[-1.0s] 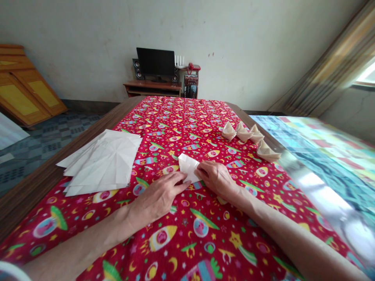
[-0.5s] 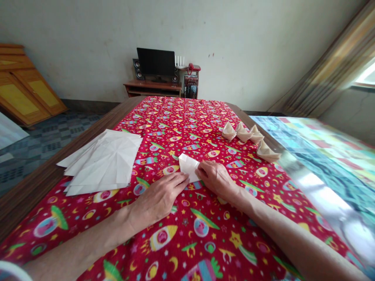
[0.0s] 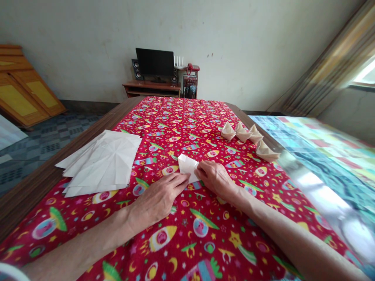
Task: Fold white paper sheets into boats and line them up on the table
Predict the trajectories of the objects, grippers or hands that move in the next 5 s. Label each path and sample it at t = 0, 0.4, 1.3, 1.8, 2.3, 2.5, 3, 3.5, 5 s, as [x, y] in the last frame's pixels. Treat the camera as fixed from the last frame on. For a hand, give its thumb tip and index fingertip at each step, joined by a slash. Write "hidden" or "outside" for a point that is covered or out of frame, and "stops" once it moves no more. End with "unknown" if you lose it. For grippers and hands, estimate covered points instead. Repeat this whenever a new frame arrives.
folded white paper sheet: [189, 168] [189, 168] [194, 168] [185, 161] [190, 169] [193, 166] [195, 170] stops
left hand: [176, 191]/[194, 183] [174, 192]/[192, 183] [173, 192]/[194, 183] [177, 193]/[193, 185] [175, 193]/[193, 186] [175, 193]/[194, 185] [192, 175]/[191, 174] [192, 177]/[194, 159] [189, 165]/[187, 162]
right hand: [198, 170]/[201, 176] [198, 170]/[200, 175] [207, 198]/[197, 183] [185, 181]/[176, 169] [192, 168]/[184, 155] [198, 199]/[189, 176] [204, 177]/[206, 179] [207, 175]/[213, 175] [204, 174]/[207, 178]

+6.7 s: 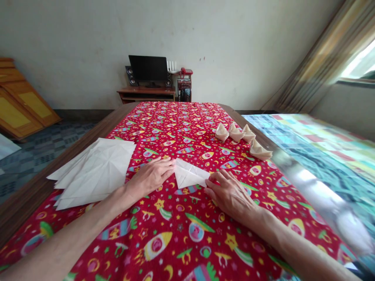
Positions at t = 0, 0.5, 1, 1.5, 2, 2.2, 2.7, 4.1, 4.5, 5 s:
folded white paper sheet: [189, 174] [190, 174] [190, 173] [186, 169] [185, 169] [185, 168] [185, 168] [185, 168] [182, 168] [181, 167]
left hand: [175, 171]/[179, 167] [183, 174]/[186, 160] [183, 168]/[176, 167] [171, 167]/[173, 171] [172, 177]/[174, 179] [172, 171]/[170, 177] [172, 169]/[168, 171] [170, 187]/[176, 175] [167, 177]/[172, 171] [170, 175]/[176, 165]
right hand: [206, 187]/[209, 189] [203, 181]/[205, 170] [200, 178]/[202, 174] [200, 169]/[202, 172] [199, 177]/[198, 179] [198, 171]/[200, 176] [199, 169]/[203, 175] [201, 177]/[199, 181] [190, 176]/[191, 174] [187, 172]/[188, 172]

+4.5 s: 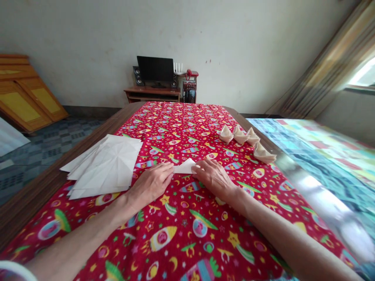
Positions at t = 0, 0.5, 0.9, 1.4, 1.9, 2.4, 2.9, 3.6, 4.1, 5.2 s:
folded white paper sheet: [187, 167] [186, 166] [180, 159] [183, 161] [186, 172] [185, 175] stops
left hand: [172, 175]/[177, 169] [175, 172]/[181, 164] [182, 165]/[179, 149] [182, 167]/[186, 153] [182, 165]/[185, 163] [181, 171]/[184, 173] [180, 177]/[182, 177] [179, 181]/[180, 181] [176, 177]/[176, 180] [179, 175]/[179, 174]
right hand: [194, 175]/[195, 173] [192, 171]/[192, 171] [189, 166]/[191, 169] [188, 164]/[190, 160] [194, 168]/[188, 167] [194, 173]/[190, 172] [195, 173]/[192, 174] [192, 180]/[189, 177] [192, 174]/[193, 179] [193, 173]/[198, 176]

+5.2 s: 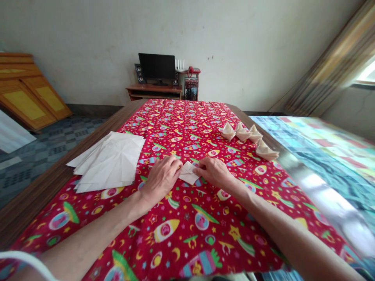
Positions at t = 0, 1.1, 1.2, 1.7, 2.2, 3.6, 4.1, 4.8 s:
left hand: [181, 171]/[181, 170] [178, 181]/[192, 175] [178, 181]/[192, 175] [171, 176]/[181, 176] [185, 166]/[179, 173] [180, 173]/[184, 175] [179, 175]/[183, 172] [182, 179]/[186, 176]
right hand: [195, 170]/[200, 172] [197, 171]/[198, 173] [194, 173]/[195, 177] [202, 171]/[203, 178] [192, 172]/[194, 168] [195, 175]/[188, 178] [197, 178]/[187, 182] [196, 175]/[189, 173]

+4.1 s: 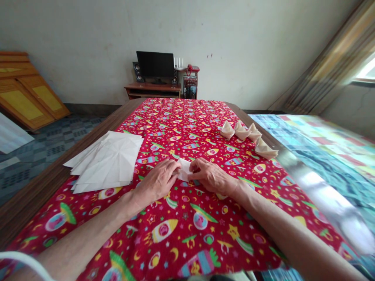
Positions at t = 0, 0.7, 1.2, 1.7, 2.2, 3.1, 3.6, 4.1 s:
folded white paper sheet: [185, 169] [184, 169] [182, 165] [181, 166] [184, 164] [181, 165] [183, 164] [178, 166]
left hand: [177, 174]/[182, 172] [181, 178]/[185, 176] [176, 171]/[174, 175] [174, 169]/[170, 173] [177, 173]/[189, 167] [173, 177]/[179, 169] [173, 175]/[175, 174] [174, 172]/[176, 172]
right hand: [196, 178]/[186, 182] [195, 174]/[188, 173] [191, 167]/[190, 170] [190, 164]/[194, 166] [189, 163]/[194, 164] [195, 173]/[190, 172] [198, 167]/[196, 167] [185, 171]/[183, 170]

